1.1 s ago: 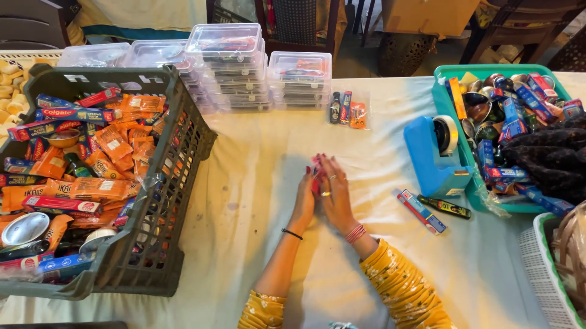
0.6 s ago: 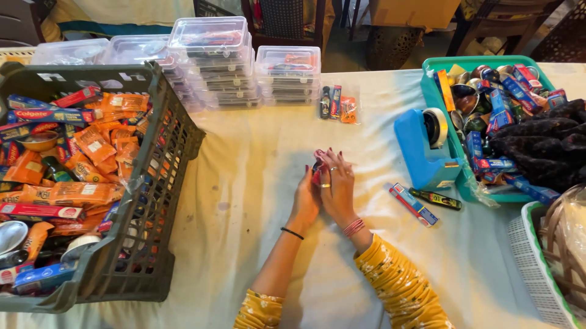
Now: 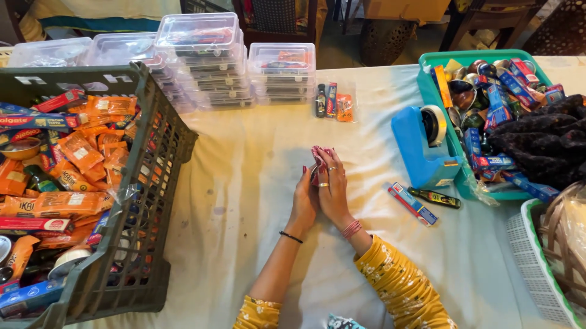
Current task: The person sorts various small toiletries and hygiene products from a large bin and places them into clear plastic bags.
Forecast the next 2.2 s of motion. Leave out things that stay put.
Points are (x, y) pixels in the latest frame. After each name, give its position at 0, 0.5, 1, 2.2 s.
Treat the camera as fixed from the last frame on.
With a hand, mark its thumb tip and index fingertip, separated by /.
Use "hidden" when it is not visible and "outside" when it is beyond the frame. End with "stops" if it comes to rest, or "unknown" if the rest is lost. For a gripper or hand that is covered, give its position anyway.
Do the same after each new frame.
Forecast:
small clear bag of toiletries: (319, 166) (307, 169) (295, 178) (309, 171)
left hand: (305, 169)/(323, 160) (287, 165)/(312, 156) (280, 169)/(312, 158) (281, 171)/(308, 158)
right hand: (321, 168)/(318, 151) (315, 178)/(314, 152) (306, 192)/(298, 173) (311, 190)/(309, 172)

